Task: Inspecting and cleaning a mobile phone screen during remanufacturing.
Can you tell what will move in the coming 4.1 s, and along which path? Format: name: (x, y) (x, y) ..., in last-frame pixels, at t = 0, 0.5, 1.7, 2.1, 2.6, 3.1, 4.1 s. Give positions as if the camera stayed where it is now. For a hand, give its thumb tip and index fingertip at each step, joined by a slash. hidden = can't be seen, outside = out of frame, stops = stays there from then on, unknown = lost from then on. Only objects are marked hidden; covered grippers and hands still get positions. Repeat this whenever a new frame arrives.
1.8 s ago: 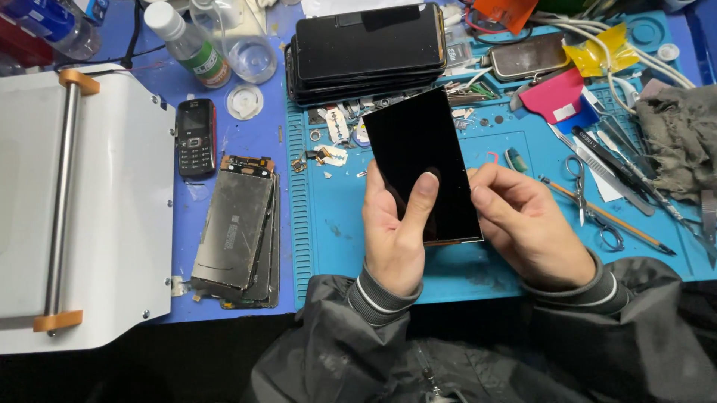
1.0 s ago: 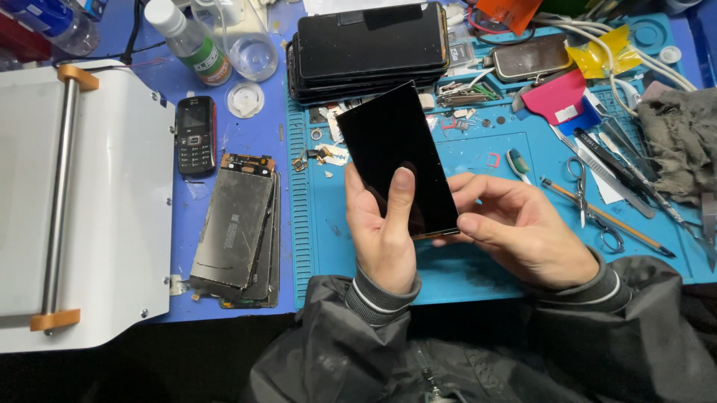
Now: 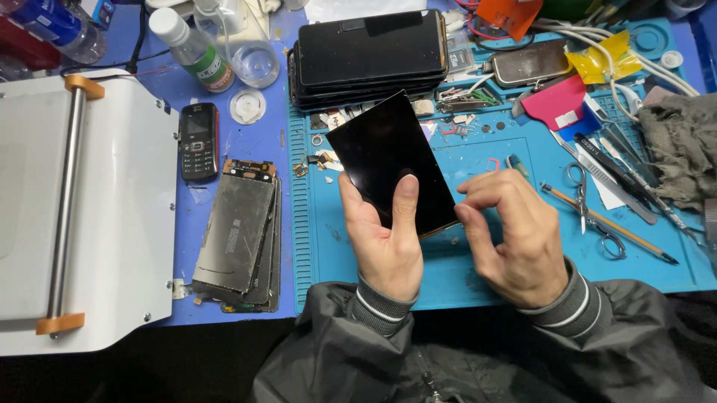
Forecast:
black phone display panel: (392, 168) (390, 170) (404, 170) (416, 174) (417, 177) (427, 185) (485, 203)
left hand: (406, 177)/(367, 151) (395, 172)/(372, 146) (405, 173)/(385, 135) (422, 178)/(408, 151) (424, 179)/(414, 168) (438, 186)/(417, 137) (485, 221)/(472, 211)
right hand: (464, 205)/(471, 208) (478, 205)/(475, 209) (459, 227)/(456, 225) (466, 210)/(474, 227) (475, 230)/(463, 222) (527, 170)/(478, 186) (518, 188)/(525, 169)

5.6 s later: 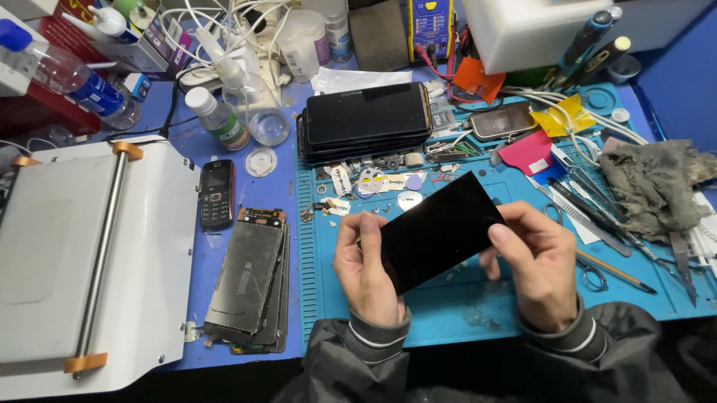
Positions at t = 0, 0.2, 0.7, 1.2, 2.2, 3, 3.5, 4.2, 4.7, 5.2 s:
black phone display panel: (439, 233) (451, 207) (439, 222) (421, 217) (471, 248) (442, 245) (457, 251) (446, 259) (431, 252) (427, 253)
left hand: (364, 219)/(383, 232) (366, 230)/(380, 208) (413, 236)/(406, 217) (394, 223)/(398, 208) (458, 245)/(455, 230) (429, 232)/(427, 194) (444, 235)/(443, 197) (448, 231)/(446, 208) (425, 218)/(421, 196) (421, 220)/(421, 205)
right hand: (493, 228)/(484, 225) (512, 212)/(515, 215) (483, 237)/(472, 228) (486, 238)/(469, 243) (524, 200)/(506, 223) (480, 237)/(454, 217) (502, 213)/(477, 219) (488, 217)/(487, 233) (461, 239)/(467, 244) (456, 243)/(466, 250)

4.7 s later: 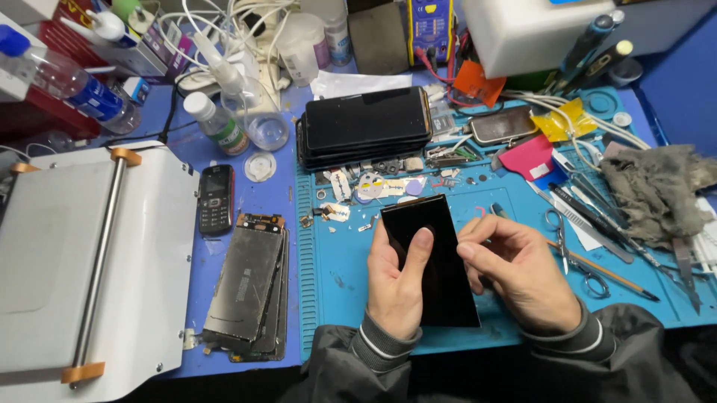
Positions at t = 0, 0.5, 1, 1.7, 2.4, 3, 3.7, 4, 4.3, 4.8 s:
black phone display panel: (431, 262) (428, 263) (429, 265) (428, 260) (432, 261) (428, 259) (417, 254) (429, 260) (421, 253) (418, 252)
left hand: (425, 228)/(421, 205) (422, 230)/(421, 214) (428, 231)/(421, 201) (428, 226)/(415, 201) (438, 233)/(425, 216) (429, 227)/(416, 203) (412, 223)/(399, 196) (434, 229)/(420, 204) (420, 227)/(403, 199) (414, 225)/(399, 196)
right hand: (463, 248)/(469, 254) (458, 253)/(467, 260) (463, 247)/(471, 262) (463, 246)/(471, 260) (470, 236)/(475, 250) (463, 241)/(470, 251) (455, 253)/(464, 264) (465, 241)/(475, 251) (459, 248)/(470, 260) (458, 253)/(469, 262)

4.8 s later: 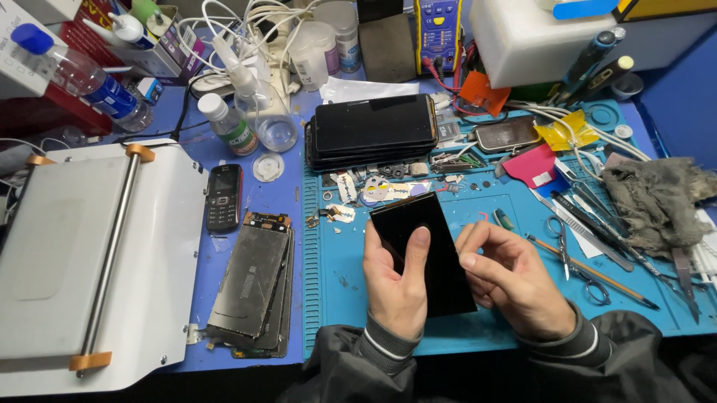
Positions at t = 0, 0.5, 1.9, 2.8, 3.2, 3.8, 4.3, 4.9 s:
black phone display panel: (425, 255) (427, 258) (437, 262) (430, 261) (422, 255) (409, 254) stops
left hand: (422, 228)/(407, 200) (430, 231)/(413, 206) (445, 240)/(425, 219) (439, 238)/(414, 214) (420, 230)/(401, 202) (403, 229)/(383, 203) (406, 231)/(369, 198) (411, 232)/(392, 209)
right hand: (464, 256)/(474, 267) (464, 250)/(474, 263) (475, 242)/(484, 260) (470, 244)/(479, 261) (463, 249)/(475, 273) (453, 264)/(461, 277) stops

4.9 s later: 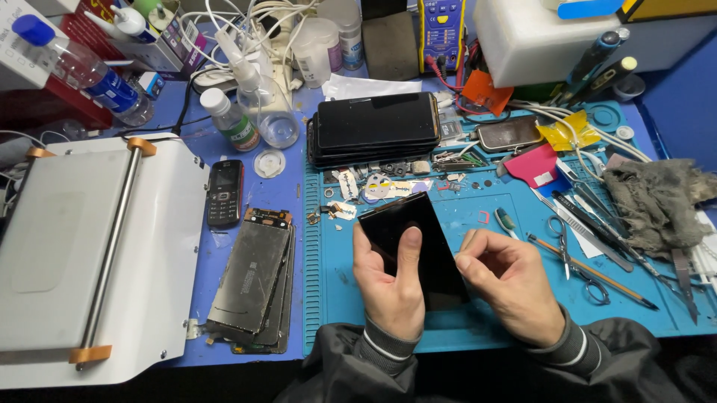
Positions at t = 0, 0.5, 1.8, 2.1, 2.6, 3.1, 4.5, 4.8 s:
black phone display panel: (414, 253) (411, 252) (423, 249) (430, 254) (431, 254) (431, 255) (409, 247) (419, 252)
left hand: (413, 228)/(394, 205) (408, 226)/(389, 207) (419, 222)/(411, 201) (434, 228)/(422, 207) (436, 229)/(423, 210) (436, 231)/(423, 209) (400, 217)/(389, 199) (417, 222)/(400, 200)
right hand: (456, 257)/(466, 274) (454, 259)/(465, 272) (458, 252)/(460, 258) (467, 244)/(467, 249) (468, 240)/(469, 247) (469, 240)/(470, 249) (452, 257)/(452, 266) (458, 249)/(459, 259)

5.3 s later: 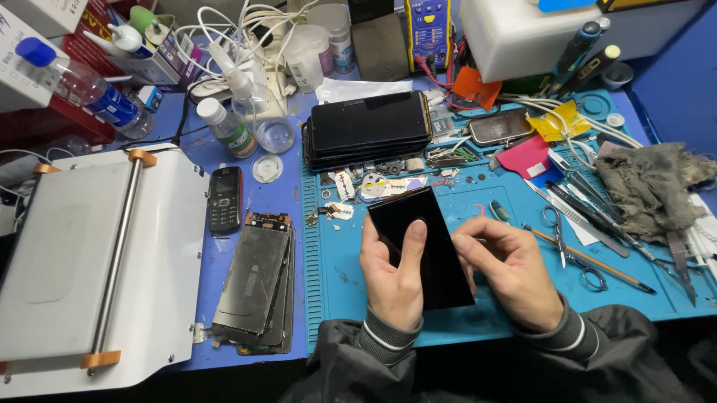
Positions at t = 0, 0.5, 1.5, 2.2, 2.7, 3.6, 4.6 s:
black phone display panel: (421, 250) (413, 250) (409, 249) (411, 250) (404, 250) (409, 248) (398, 245)
left hand: (419, 223)/(406, 200) (405, 220)/(397, 209) (398, 222)/(387, 204) (413, 228)/(385, 204) (400, 228)/(374, 208) (407, 225)/(385, 201) (390, 223)/(367, 201)
right hand: (456, 239)/(457, 258) (448, 254)/(437, 246) (448, 252)/(442, 259) (457, 240)/(453, 253) (449, 252)/(459, 267) (456, 240)/(453, 253) (444, 254)/(449, 266)

